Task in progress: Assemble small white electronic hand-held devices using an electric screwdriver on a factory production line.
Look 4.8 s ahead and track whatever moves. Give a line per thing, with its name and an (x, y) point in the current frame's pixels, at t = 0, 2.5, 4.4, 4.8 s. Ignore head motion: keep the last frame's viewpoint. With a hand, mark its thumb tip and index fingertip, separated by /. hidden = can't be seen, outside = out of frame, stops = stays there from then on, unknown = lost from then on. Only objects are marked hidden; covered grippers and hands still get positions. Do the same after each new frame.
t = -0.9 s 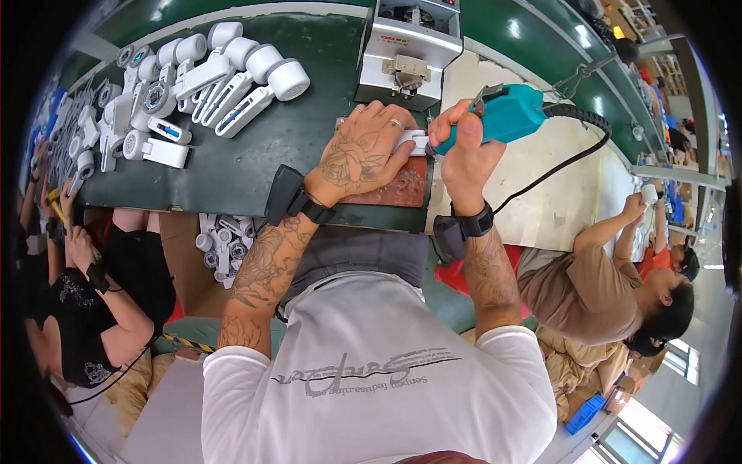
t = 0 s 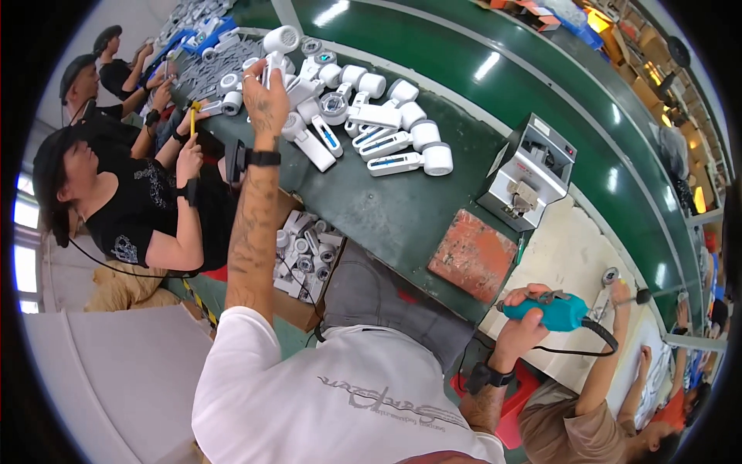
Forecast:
teal electric screwdriver: (547, 311) (538, 211) stops
left hand: (277, 69)/(264, 62) (387, 435)/(391, 430) (412, 285)/(423, 281) (542, 409)/(569, 375)
right hand: (537, 313)/(532, 287) (615, 374)/(576, 369) (630, 388)/(623, 374) (663, 323)/(662, 304)

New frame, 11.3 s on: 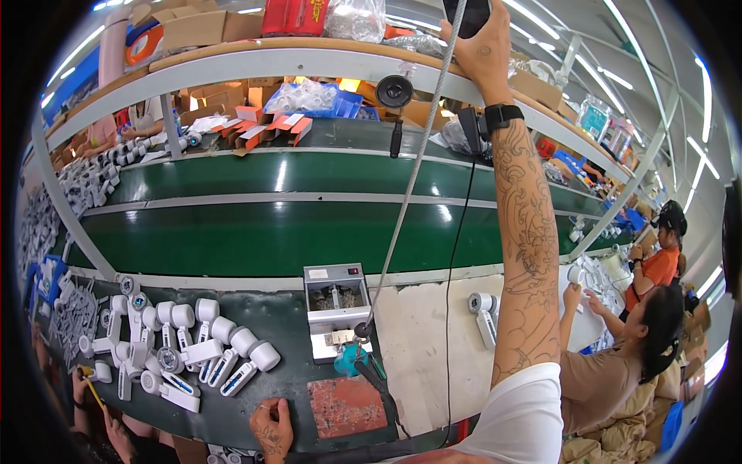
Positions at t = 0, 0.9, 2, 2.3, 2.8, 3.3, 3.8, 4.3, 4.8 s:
teal electric screwdriver: (351, 360) (351, 360) (351, 360) (351, 360) (348, 361) (401, 374) (428, 382) (469, 371) (535, 379)
black smartphone: (467, 16) (465, 36) hidden hidden hidden hidden hidden hidden hidden
right hand: (446, 22)/outside (443, 27)/(468, 30) (429, 440)/(431, 427) (385, 450)/(387, 428) (346, 370)/(351, 345) (403, 380)/(405, 348) (425, 389)/(428, 360) (457, 379)/(455, 358) (520, 388)/(521, 363)

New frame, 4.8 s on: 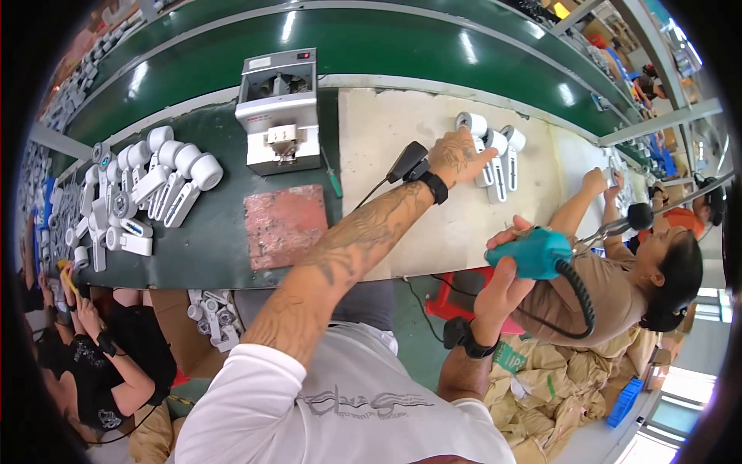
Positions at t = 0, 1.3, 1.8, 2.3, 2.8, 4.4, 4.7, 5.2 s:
teal electric screwdriver: (533, 253) (275, 129) (271, 106) (289, 150) (294, 153) (306, 174) (306, 172) (343, 221)
white handheld fan: (478, 144) (321, 208) (313, 209) (317, 207) (319, 208) (321, 204) (320, 204) (320, 228)
left hand: (496, 156)/(469, 148) (312, 218)/(307, 199) (312, 224)/(309, 192) (310, 224)/(305, 192) (311, 223)/(304, 195) (306, 217)/(308, 192) (308, 216)/(310, 189) (295, 249)/(296, 228)
right hand: (509, 257)/(520, 223) (293, 121)/(292, 109) (275, 102)/(279, 107) (302, 144)/(306, 135) (301, 157)/(313, 155) (317, 173)/(318, 159) (314, 177)/(323, 175) (378, 216)/(354, 194)

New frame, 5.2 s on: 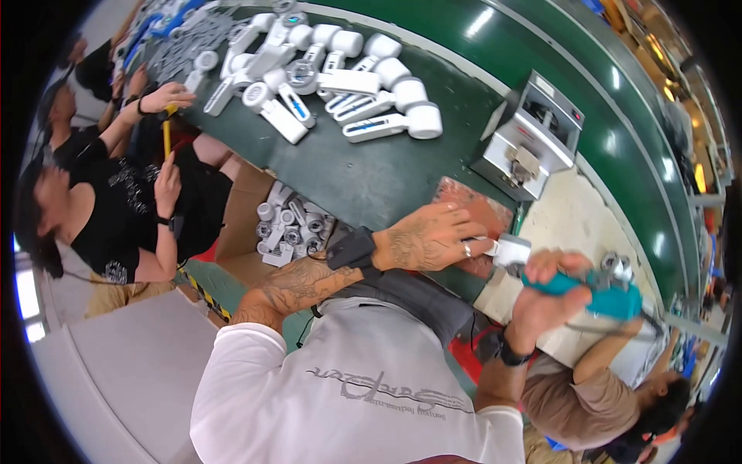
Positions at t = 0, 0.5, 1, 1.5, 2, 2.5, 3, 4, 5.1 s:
teal electric screwdriver: (586, 292) (558, 291) (577, 281) (575, 303) (535, 270) (583, 316) (579, 325) (587, 162) (578, 219)
white handheld fan: (489, 247) (354, 55) stops
white handheld fan: hidden hidden (613, 277) (596, 262) (543, 244) (545, 263) (532, 252) (498, 229) (497, 229)
white handheld fan: hidden (634, 293) (628, 287) (613, 268) (570, 249) (565, 261) stops
white handheld fan: hidden (639, 299) (632, 299) (616, 282) (579, 270) (572, 272) stops
left hand: (464, 251)/(482, 238) (366, 86)/(349, 55) (567, 257)/(575, 257) (560, 291)/(566, 290) (526, 245)/(537, 254) (537, 283)/(542, 269) (511, 270)/(531, 252) (489, 241)/(502, 215) (492, 241)/(502, 212)
right hand: (587, 296)/(563, 258) (530, 284)/(535, 263) (589, 280)/(611, 279) (586, 272)/(609, 268) (529, 270)/(568, 258) (583, 334)/(585, 287) (554, 310)/(572, 301) (579, 154)/(557, 139) (565, 215)/(549, 200)

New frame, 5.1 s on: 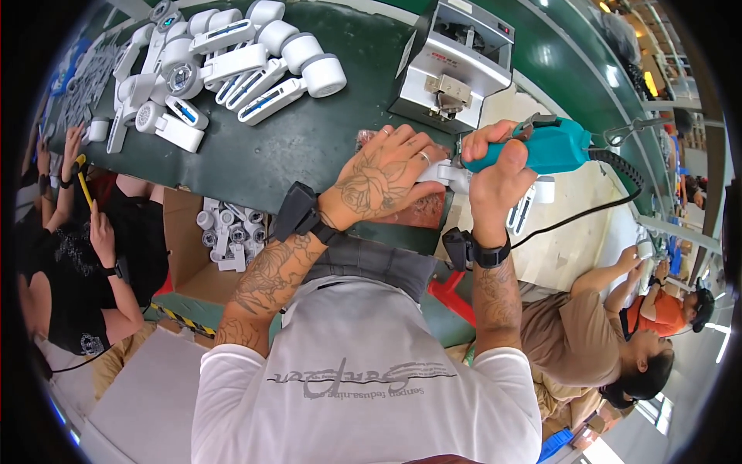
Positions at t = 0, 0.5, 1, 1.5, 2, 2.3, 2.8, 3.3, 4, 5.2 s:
teal electric screwdriver: (531, 148) (546, 123) (529, 96) (541, 176) (527, 172) (541, 190) (538, 270) (548, 300) (557, 255) (543, 194)
white handheld fan: (438, 174) (439, 171) (435, 172) (436, 172) (435, 168) (447, 184) (158, 54) hidden hidden hidden
white handheld fan: (516, 209) (516, 209) (516, 209) hidden hidden hidden hidden (532, 189) (461, 194) (441, 199)
left hand: (435, 188)/(439, 153) (436, 183)/(441, 153) (432, 178)/(441, 154) (430, 179)/(439, 154) (431, 175)/(441, 152) (428, 191)/(438, 167) (159, 67)/(154, 61) (521, 198)/(505, 171) (440, 194)/(447, 176) (436, 199)/(428, 180)
right hand: (514, 147)/(491, 131) (527, 111)/(497, 91) (513, 87)/(487, 79) (530, 181)/(500, 144) (512, 174)/(488, 154) (543, 196)/(511, 162) (543, 292)/(514, 234) (536, 311)/(519, 261) (559, 271)/(523, 207) (537, 207)/(498, 147)

